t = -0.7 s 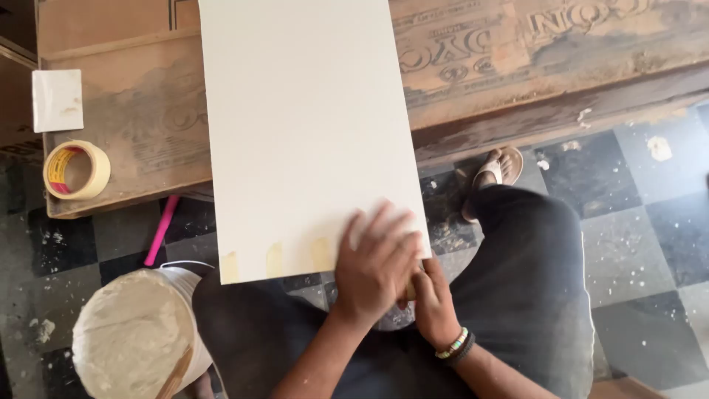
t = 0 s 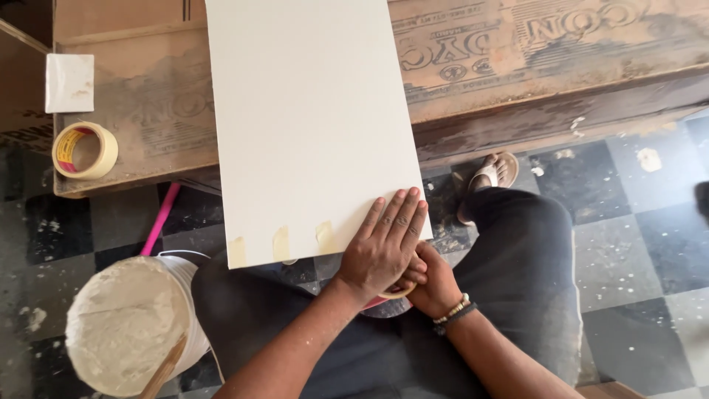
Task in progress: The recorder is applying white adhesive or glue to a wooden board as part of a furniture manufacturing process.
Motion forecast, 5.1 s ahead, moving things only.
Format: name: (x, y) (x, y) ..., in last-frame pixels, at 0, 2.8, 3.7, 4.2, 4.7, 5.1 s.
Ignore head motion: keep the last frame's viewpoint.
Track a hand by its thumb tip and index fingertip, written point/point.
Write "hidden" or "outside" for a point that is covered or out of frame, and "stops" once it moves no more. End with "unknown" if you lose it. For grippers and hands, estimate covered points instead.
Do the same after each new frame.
white laminated board: (312, 111) (301, 121) (362, 79) (402, 98) (416, 78) (339, 124)
masking tape roll: (399, 287) hidden hidden (697, 137) (489, 206) (274, 278)
left hand: (418, 237)/(420, 200) (150, 229)/(160, 232) (185, 142)/(190, 160) (200, 131)/(196, 150) (201, 206)/(177, 194) (242, 291)/(226, 259)
right hand: (417, 241)/(412, 254) outside unknown

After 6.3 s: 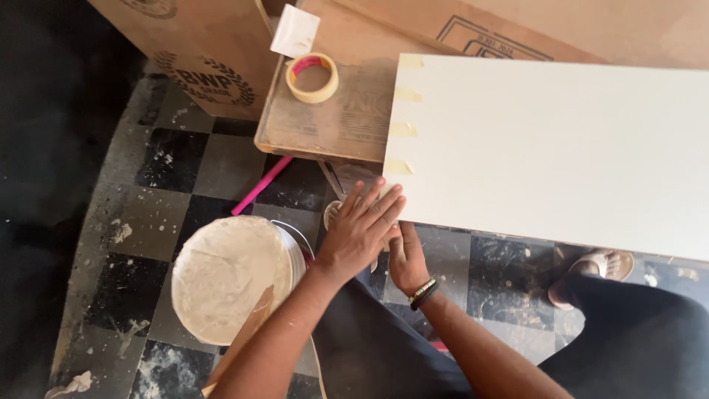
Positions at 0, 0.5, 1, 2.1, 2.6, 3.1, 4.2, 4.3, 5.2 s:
white laminated board: (576, 153) (563, 141) (650, 183) (623, 183) (632, 187) (648, 177) (652, 147) (652, 147) (678, 174)
masking tape roll: (376, 258) (363, 252) (407, 267) hidden (377, 271) (564, 273) (473, 287) (470, 274) hidden
left hand: (401, 233)/(402, 195) (393, 213)/(402, 176) (389, 221)/(394, 181) (420, 245)/(421, 193) (403, 224)/(418, 196) (410, 207)/(430, 181) (488, 274)/(474, 271) (490, 254)/(478, 250) (464, 236)/(487, 197)
right hand: (394, 228)/(395, 208) (384, 219)/(377, 224) (401, 275)/(413, 237) (402, 242)/(394, 239) (403, 237)/(390, 245) (621, 260)/(587, 253) (470, 298)/(474, 245) (472, 283)/(471, 237) (461, 242)/(451, 253)

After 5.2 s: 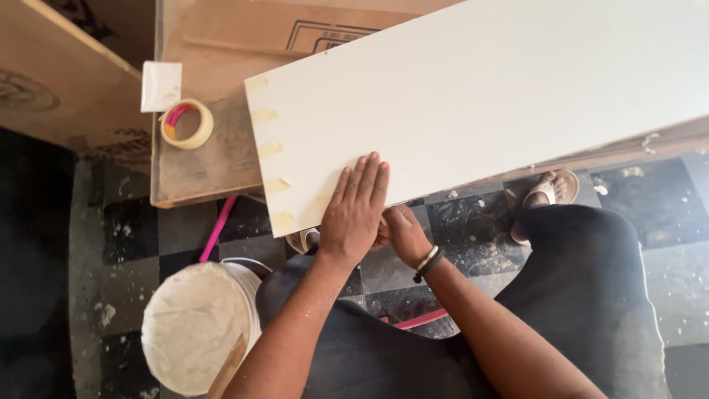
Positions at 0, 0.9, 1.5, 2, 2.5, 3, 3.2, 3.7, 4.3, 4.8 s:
white laminated board: (487, 89) (589, 133) (589, 133) (541, 122) (523, 139) (482, 147) (508, 135) (518, 111) (467, 123) (478, 131)
masking tape roll: hidden (441, 228) (408, 234) (423, 250) (438, 266) (452, 280) (480, 268) (467, 229) (473, 239) (480, 242)
left hand: (378, 202)/(381, 160) (438, 225)/(416, 185) (417, 187)/(409, 184) (442, 213)/(432, 170) (440, 211)/(443, 177) (425, 200)/(438, 175) (422, 197)/(435, 174) (484, 229)/(469, 210) (494, 190)/(479, 191) (501, 223)/(495, 182)
right hand: (387, 208)/(381, 221) (440, 253)/(444, 195) (417, 228)/(409, 224) (427, 214)/(415, 220) (435, 213)/(425, 224) (465, 254)/(451, 252) (491, 247)/(482, 229) (460, 247)/(474, 196) (486, 222)/(469, 213) (478, 218)/(465, 220)

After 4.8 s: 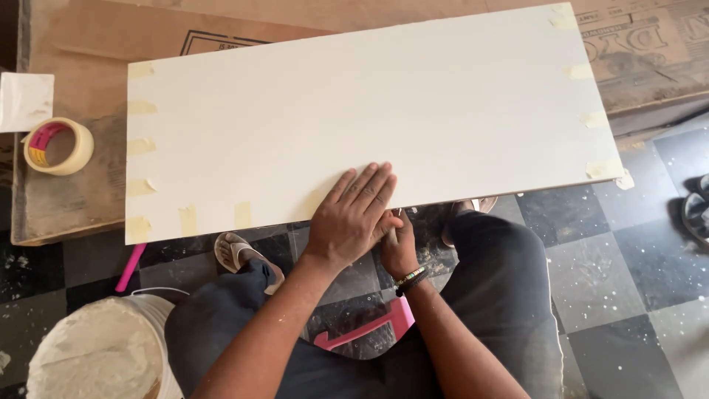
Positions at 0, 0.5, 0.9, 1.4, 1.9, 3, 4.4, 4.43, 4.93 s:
white laminated board: (366, 124) (373, 129) (316, 139) (344, 148) (381, 140) (335, 140) (331, 150) (332, 149) (448, 119)
masking tape roll: (390, 235) (371, 244) (396, 243) (420, 252) (437, 243) hidden (450, 242) (449, 240) (429, 247)
left hand: (399, 217)/(392, 176) (389, 204)/(397, 174) (364, 196)/(368, 165) (432, 236)/(419, 229) (451, 189)/(441, 188) (424, 206)/(437, 158) (471, 201)/(456, 180) (472, 203)/(457, 175) (436, 217)/(439, 164)
right hand: (389, 212)/(378, 213) (398, 207)/(391, 229) (391, 231)/(400, 199) (421, 256)/(418, 213) (449, 224)/(433, 224) (421, 213)/(411, 207) (460, 215)/(443, 211) (462, 214)/(445, 212) (429, 217)/(416, 211)

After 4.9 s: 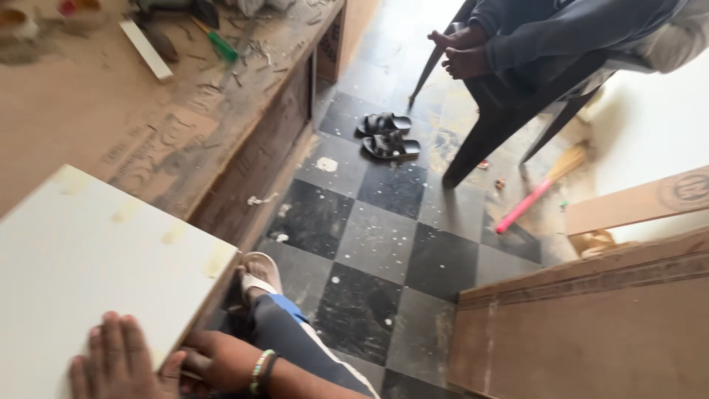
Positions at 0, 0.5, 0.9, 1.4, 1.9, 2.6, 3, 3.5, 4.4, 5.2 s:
white laminated board: (78, 294) (83, 294) (73, 304) (64, 318) outside outside outside outside outside outside
masking tape roll: (216, 366) (214, 385) (205, 389) (227, 321) (254, 332) (260, 337) (264, 339) (289, 313) (272, 304) (263, 300)
left hand: (181, 349)/(126, 320) (188, 345)/(137, 322) (162, 346)/(126, 320) (227, 324)/(210, 316) (214, 298)/(204, 302) (255, 305)/(214, 269) (245, 295)/(219, 266) (259, 299)/(223, 269) (245, 265)/(205, 254) (268, 260)/(246, 236)
right hand: (178, 355)/(171, 359) (190, 345)/(185, 358) (196, 342)/(178, 351) (220, 328)/(214, 290) (252, 325)/(240, 321) (245, 316)/(237, 323) (251, 297)/(252, 310) (290, 315)/(279, 275) (277, 289)/(258, 281) (270, 275)/(252, 279)

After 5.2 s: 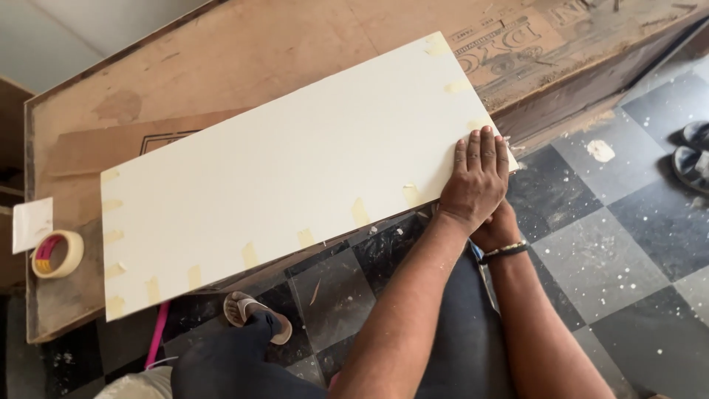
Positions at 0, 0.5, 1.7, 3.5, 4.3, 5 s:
white laminated board: (305, 177) (220, 201) (282, 200) (181, 211) (205, 188) (241, 187)
masking tape roll: (473, 200) (473, 194) (383, 241) (204, 56) (356, 288) (438, 208)
left hand: (497, 170)/(496, 135) (488, 302)/(505, 258) (207, 201)/(177, 186) (319, 242)/(336, 241) (342, 273)/(338, 269) (427, 151)/(418, 153)
right hand: (488, 184)/(472, 177) (481, 175)/(466, 179) (392, 199)/(387, 197) (178, 62)/(193, 64) (354, 293)/(348, 240) (434, 182)/(428, 180)

